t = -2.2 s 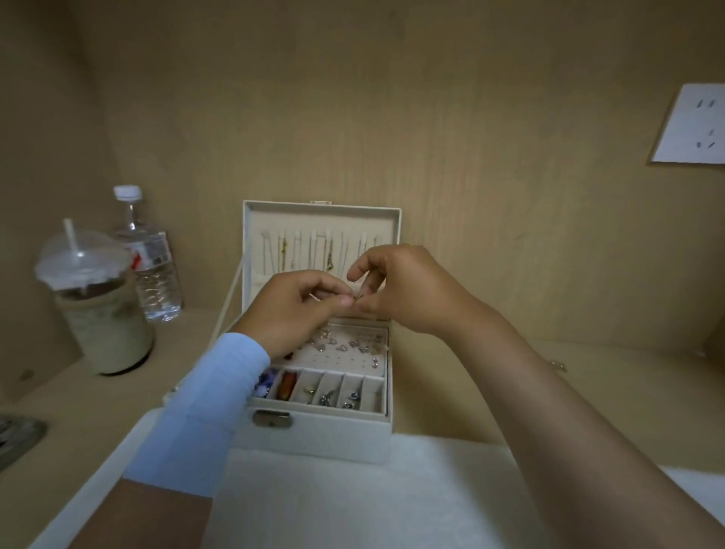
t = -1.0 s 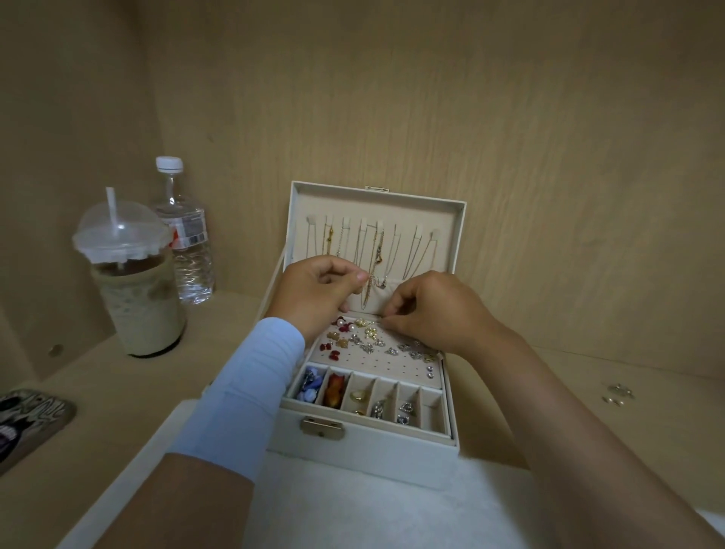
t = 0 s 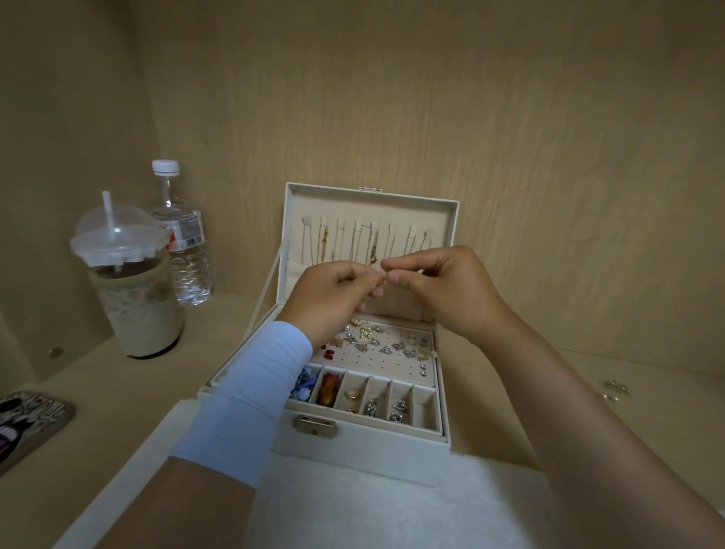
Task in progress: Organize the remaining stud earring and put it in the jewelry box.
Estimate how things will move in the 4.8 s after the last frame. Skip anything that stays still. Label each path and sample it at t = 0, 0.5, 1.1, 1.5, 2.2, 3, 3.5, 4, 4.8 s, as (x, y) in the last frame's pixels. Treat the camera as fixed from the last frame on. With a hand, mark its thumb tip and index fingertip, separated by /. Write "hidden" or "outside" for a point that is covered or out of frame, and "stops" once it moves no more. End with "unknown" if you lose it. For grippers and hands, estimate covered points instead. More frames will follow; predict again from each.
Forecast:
small silver stud earring: (383, 274) (384, 328) (383, 324) hidden hidden hidden hidden hidden hidden
small shiny stud earring: hidden hidden hidden hidden hidden (618, 403) (605, 404) (588, 366) (400, 276)
left hand: (374, 273)/(386, 279) (362, 317)/(384, 323) (365, 319)/(387, 321) (368, 323)/(390, 325) (461, 301)/(479, 296) (618, 403)/(623, 400) (593, 396)/(597, 399) (571, 372)/(574, 377) (397, 285)/(405, 291)
right hand: (390, 277)/(386, 266) (385, 332)/(396, 329) (384, 319)/(396, 334) (382, 307)/(384, 330) (498, 299)/(492, 307) (627, 390)/(616, 384) (607, 416)/(603, 402) (592, 369)/(592, 373) (411, 279)/(403, 278)

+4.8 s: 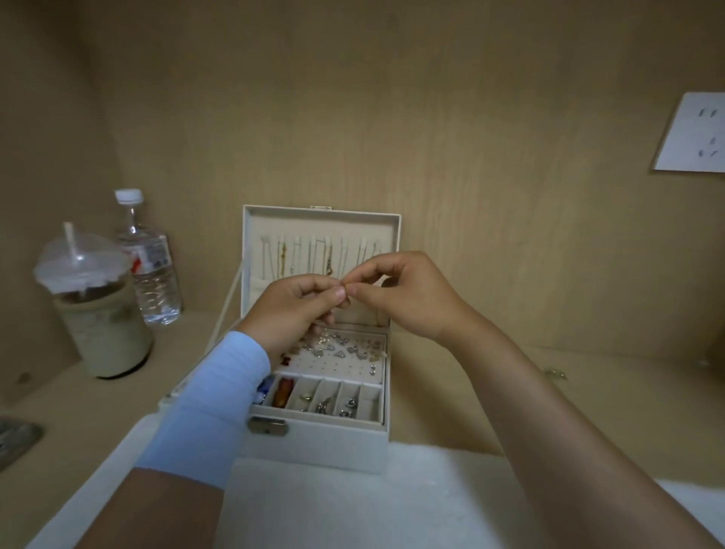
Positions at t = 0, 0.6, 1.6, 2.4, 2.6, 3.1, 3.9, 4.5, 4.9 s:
small shiny stud earring: (343, 285) (338, 296) (356, 358) hidden hidden hidden hidden hidden hidden
small shiny stud earring: hidden hidden hidden (341, 291) (342, 290) (346, 313) (356, 367) hidden hidden
left hand: (342, 293)/(350, 299) (335, 299)/(338, 298) (329, 300)/(331, 309) (338, 294)/(344, 290) (338, 289)/(346, 288) (341, 313)/(345, 321) (343, 367)/(354, 366) (359, 351)/(361, 357) (523, 340)/(517, 343)
right hand: (352, 287)/(346, 287) (338, 302)/(342, 293) (357, 361)/(353, 356) (340, 301)/(343, 288) (342, 298)/(342, 291) (350, 318)/(349, 312) (360, 368)/(356, 364) (381, 329)/(384, 333) (543, 341)/(537, 339)

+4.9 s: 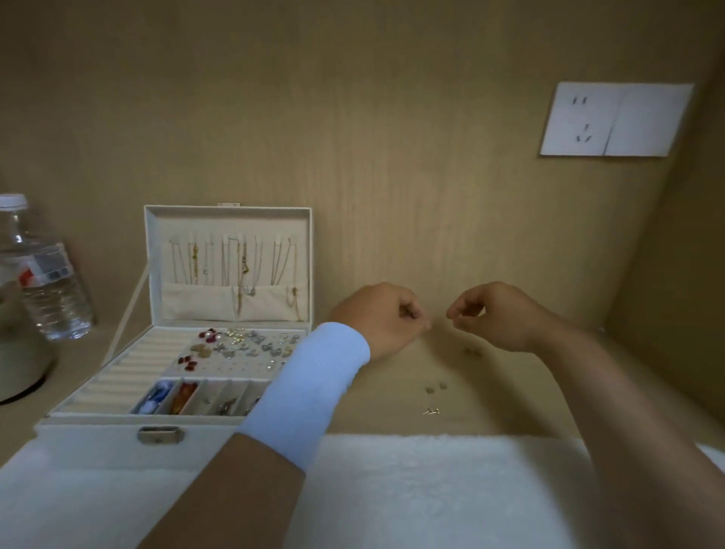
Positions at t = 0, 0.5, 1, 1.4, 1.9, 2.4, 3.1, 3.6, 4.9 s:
small metal hoop earring: (469, 352) (476, 350) (457, 336) (368, 300) (269, 354) (268, 380) hidden hidden hidden
square stud earring: (429, 389) (429, 389) (429, 389) (429, 389) (429, 389) (429, 389) (429, 389) (429, 389) (281, 309)
square stud earring: (443, 386) (443, 386) (443, 386) hidden hidden hidden hidden hidden (288, 311)
left hand: (427, 322)/(423, 325) (472, 352)/(474, 349) (452, 338)/(450, 338) (367, 306)/(369, 306) (273, 366)/(272, 354) (258, 402)/(267, 380) (281, 387)/(277, 379) (420, 371)/(420, 365) (275, 307)/(279, 316)
right hand: (454, 321)/(449, 320) (476, 354)/(471, 347) (461, 341)/(458, 341) (376, 306)/(372, 298) (284, 358)/(281, 351) (284, 374)/(274, 373) (291, 372)/(285, 377) (453, 372)/(440, 370) (294, 323)/(284, 317)

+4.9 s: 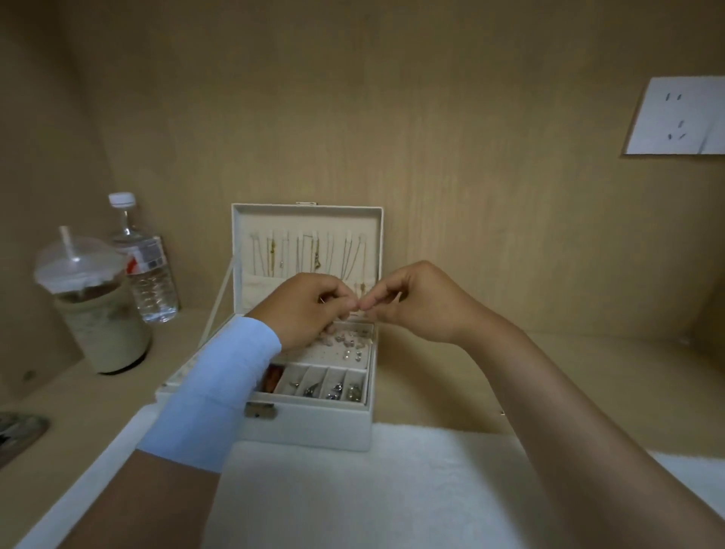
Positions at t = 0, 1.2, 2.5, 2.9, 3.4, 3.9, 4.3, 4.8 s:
square stud earring: (357, 302) (275, 303) (291, 287) (295, 288) (300, 337) (295, 350) hidden hidden
square stud earring: (361, 304) (292, 311) hidden hidden hidden hidden hidden hidden
left hand: (353, 300)/(357, 309) (270, 298)/(274, 302) (285, 286)/(290, 286) (291, 292)/(298, 295) (283, 327)/(288, 330) (288, 344)/(293, 345) (300, 328)/(303, 335) (463, 354)/(465, 352)
right hand: (370, 316)/(363, 310) (287, 315)/(284, 308) (284, 298)/(288, 282) (296, 297)/(290, 283) (296, 340)/(299, 336) (295, 345)/(303, 355) (316, 315)/(318, 326) (483, 364)/(471, 364)

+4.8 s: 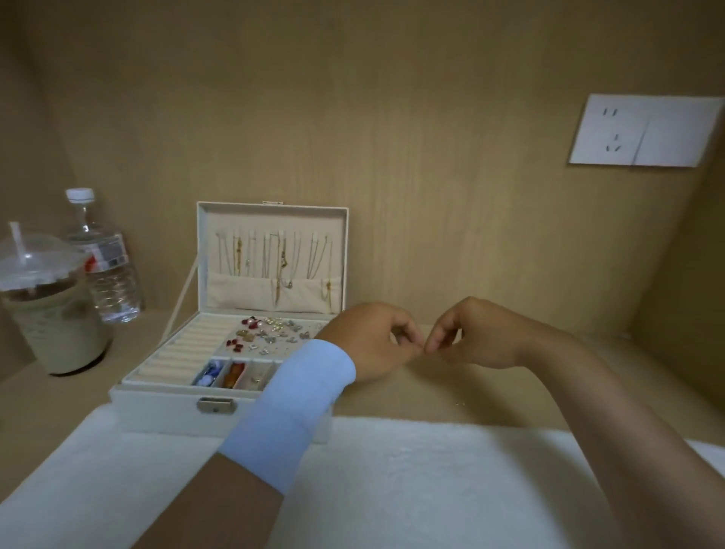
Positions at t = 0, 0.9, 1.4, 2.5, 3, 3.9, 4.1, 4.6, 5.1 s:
gold stud earring: hidden hidden (444, 374) (274, 289) (275, 308) (278, 310) (277, 303) (293, 334) (290, 344)
gold stud earring: hidden (466, 398) (455, 366) (279, 285) (297, 344) (293, 338) hidden hidden hidden
left hand: (418, 348)/(421, 345) (456, 401)/(453, 400) (445, 379)/(447, 382) (276, 293)/(280, 291) (274, 311)/(275, 306) (273, 314)/(279, 304) (277, 302)/(275, 285) (270, 320)/(284, 323) (266, 341)/(289, 348)
right hand: (438, 357)/(427, 357) (469, 401)/(465, 396) (458, 370)/(454, 371) (282, 287)/(281, 282) (297, 341)/(297, 342) (291, 330)/(293, 337) (278, 310)/(278, 299) (288, 331)/(290, 328) (294, 342)/(294, 344)

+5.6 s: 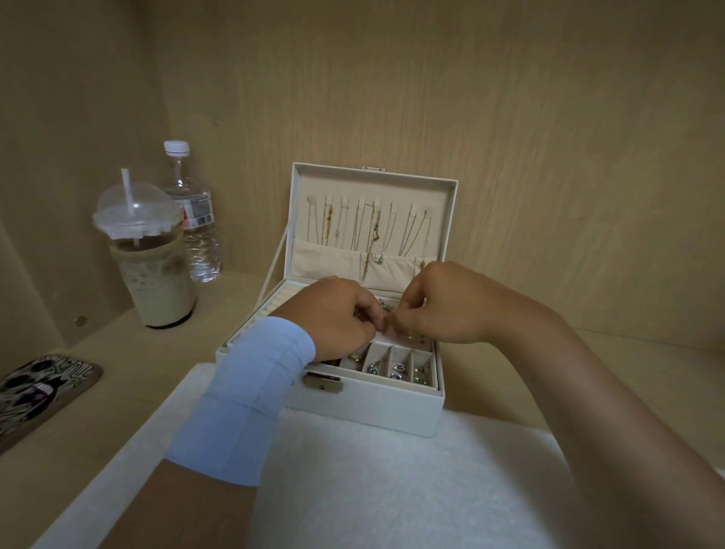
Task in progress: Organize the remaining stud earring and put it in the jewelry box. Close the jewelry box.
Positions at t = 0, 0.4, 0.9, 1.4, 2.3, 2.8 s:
white jewelry box: (355, 312) (355, 312) (348, 309) (340, 315) (332, 348) (341, 322)
left hand: (367, 323)/(388, 329) (365, 276)/(382, 274) (324, 179)/(278, 150) (273, 218)/(272, 198) (270, 369)/(264, 318) (278, 348)/(274, 300)
right hand: (387, 318)/(399, 331) (430, 250)/(427, 262) (432, 211)/(471, 167) (440, 257)/(429, 234) (400, 397)/(395, 328) (386, 373)/(411, 295)

